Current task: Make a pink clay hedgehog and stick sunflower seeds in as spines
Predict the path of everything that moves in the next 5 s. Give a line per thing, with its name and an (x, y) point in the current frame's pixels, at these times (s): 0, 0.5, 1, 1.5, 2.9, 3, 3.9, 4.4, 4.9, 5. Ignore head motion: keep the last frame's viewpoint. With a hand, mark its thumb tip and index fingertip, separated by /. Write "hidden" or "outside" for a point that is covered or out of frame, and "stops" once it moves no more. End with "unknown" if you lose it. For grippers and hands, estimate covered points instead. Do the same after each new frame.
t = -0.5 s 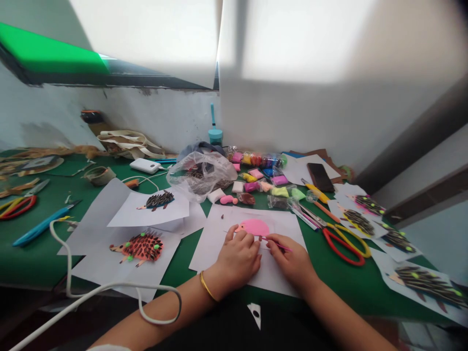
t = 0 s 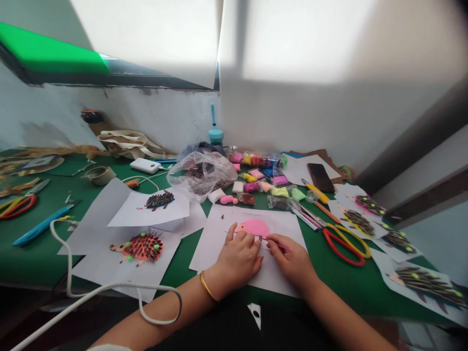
pink sculpting tool: (279, 246) (281, 248) (274, 261) (274, 261) (265, 267) stops
left hand: (263, 259)/(263, 243) (237, 257)/(243, 256) (245, 270)/(251, 258) (250, 277)/(253, 260) (249, 275)/(247, 262) (249, 275)/(249, 260) (253, 280)/(250, 256) (251, 276)/(248, 252) (251, 276)/(250, 261) (250, 275)/(249, 261)
right hand: (271, 243)/(265, 239) (273, 245)/(268, 241) (266, 258)/(263, 259) (266, 258)/(263, 259) (261, 266)/(256, 265) (263, 264)/(258, 264) stops

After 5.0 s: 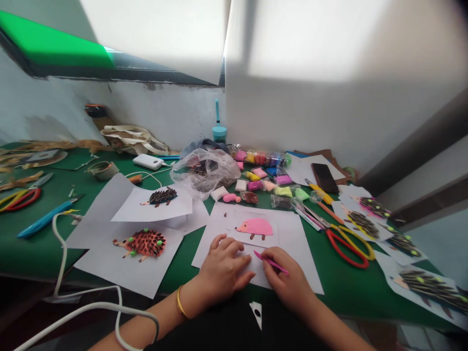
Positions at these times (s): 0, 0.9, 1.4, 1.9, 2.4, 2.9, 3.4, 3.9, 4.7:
pink sculpting tool: (271, 263) (263, 264) (260, 265) (267, 266) (264, 267) (264, 267) (263, 267) (276, 253) (285, 245)
left hand: (252, 273)/(252, 259) (251, 270)/(249, 258) (251, 270)/(247, 262) (251, 272)/(247, 263) (251, 271)/(247, 263) (251, 272)/(247, 263) (251, 272)/(247, 263) (251, 273)/(247, 263) (251, 257)/(248, 259)
right hand: (266, 260)/(261, 260) (261, 263)/(255, 264) (263, 266)/(254, 265) (265, 265)/(258, 265) (263, 265)/(256, 265) (263, 265)/(257, 266) (263, 266)/(255, 267) (271, 251)/(267, 251) (276, 242)/(273, 245)

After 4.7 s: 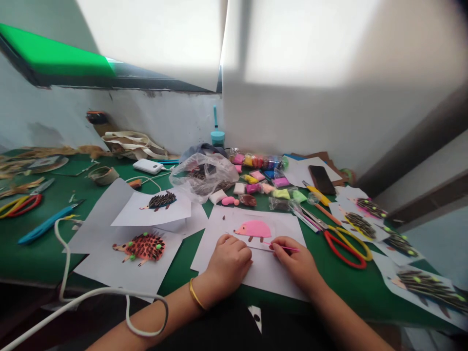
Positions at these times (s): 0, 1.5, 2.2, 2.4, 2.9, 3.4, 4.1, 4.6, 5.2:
left hand: (250, 260)/(247, 262) (264, 264)/(260, 261) (267, 270)/(263, 258) (267, 272)/(264, 256) (269, 273)/(267, 254) (268, 272)/(264, 257) (266, 270)/(261, 262) (265, 271)/(261, 266) (261, 261)/(258, 260)

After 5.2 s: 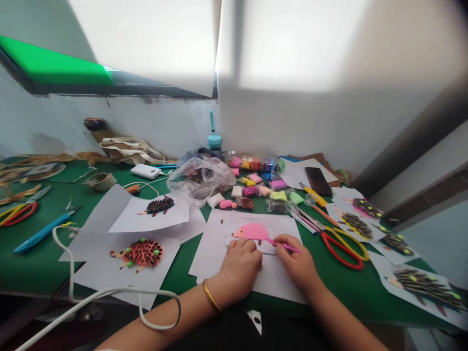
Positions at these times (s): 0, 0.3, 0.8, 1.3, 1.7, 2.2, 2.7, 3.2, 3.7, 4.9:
pink sculpting tool: (283, 246) (283, 243) (273, 242) (271, 231) (276, 227) (273, 227) (262, 211) (273, 212) (274, 231) (274, 231)
packet of black clay: (276, 208) (276, 208) (276, 208) (276, 208) (276, 208) (276, 208) (276, 208) (276, 208) (273, 206) (262, 226)
left hand: (260, 264)/(257, 264) (254, 256)/(255, 258) (244, 255)/(244, 259) (235, 247)/(239, 249) (226, 235)/(232, 234) (224, 229)/(224, 233) (232, 220)/(233, 218) (240, 225)/(239, 231) (238, 225)/(238, 230) (253, 224)/(258, 231)
right hand: (278, 244)/(274, 243) (278, 244)/(275, 242) (276, 252)/(271, 253) (278, 246)/(274, 246) (277, 246)/(274, 247) (275, 246)/(272, 247) (276, 241)/(272, 241) (296, 252)/(278, 239) (274, 208)/(270, 202) (257, 229)/(254, 223)

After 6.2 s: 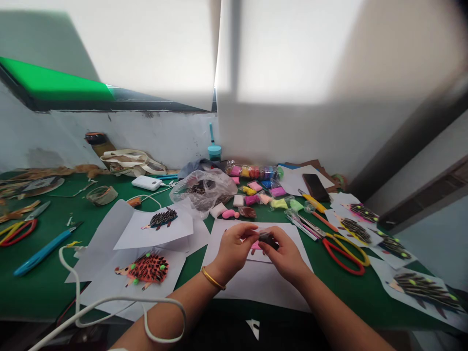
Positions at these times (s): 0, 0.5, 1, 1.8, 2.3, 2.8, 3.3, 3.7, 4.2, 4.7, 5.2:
packet of black clay: (267, 240) (266, 249) (264, 250) (270, 227) (273, 215) stops
packet of brown clay: (247, 213) (247, 213) (247, 213) (247, 213) (248, 223) (253, 231) (255, 235) (251, 240) (253, 243) (252, 244) (253, 248)
left hand: (256, 237)/(258, 229) (264, 236)/(263, 238) (258, 238)/(257, 244) (234, 221)/(238, 222) (240, 227)/(240, 220) (249, 236)/(251, 231) (248, 236)/(248, 238) (252, 239)/(250, 244) (247, 238)/(245, 229) (244, 238)/(247, 225) (248, 236)/(246, 221)
right hand: (260, 241)/(259, 239) (264, 234)/(266, 243) (264, 241)/(260, 240) (256, 219)/(254, 205) (250, 226)/(244, 214) (251, 239)/(246, 223) (254, 240)/(248, 236) (251, 239)/(247, 238) (256, 231)/(252, 245) (251, 233)/(251, 247) (247, 239)/(246, 248)

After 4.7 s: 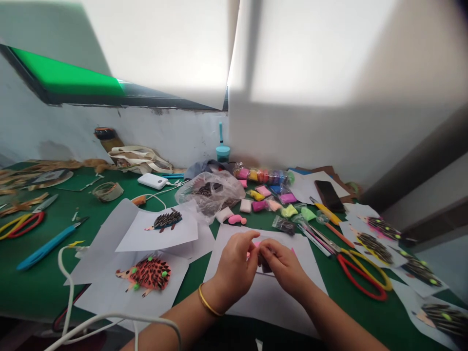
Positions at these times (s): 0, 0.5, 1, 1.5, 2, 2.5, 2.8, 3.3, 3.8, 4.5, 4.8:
packet of brown clay: (263, 257) (264, 262) (265, 233) (266, 216) (262, 215) (266, 217) stops
left hand: (254, 250)/(259, 236) (259, 248)/(257, 232) (245, 238)/(240, 221) (234, 231)/(234, 222) (229, 226)/(228, 220) (226, 224)/(224, 218) (226, 224)/(225, 219) (235, 229)/(236, 224) (249, 253)/(261, 242) (245, 256)/(260, 247) (243, 254)/(258, 246)
right hand: (263, 246)/(261, 260) (258, 252)/(255, 261) (256, 240)/(255, 241) (267, 225)/(265, 228) (262, 224)/(262, 226) (235, 227)/(239, 228) (236, 227)/(238, 231) (285, 231)/(279, 232) (287, 246)/(280, 242) (290, 246)/(282, 242) (291, 266)/(277, 263)

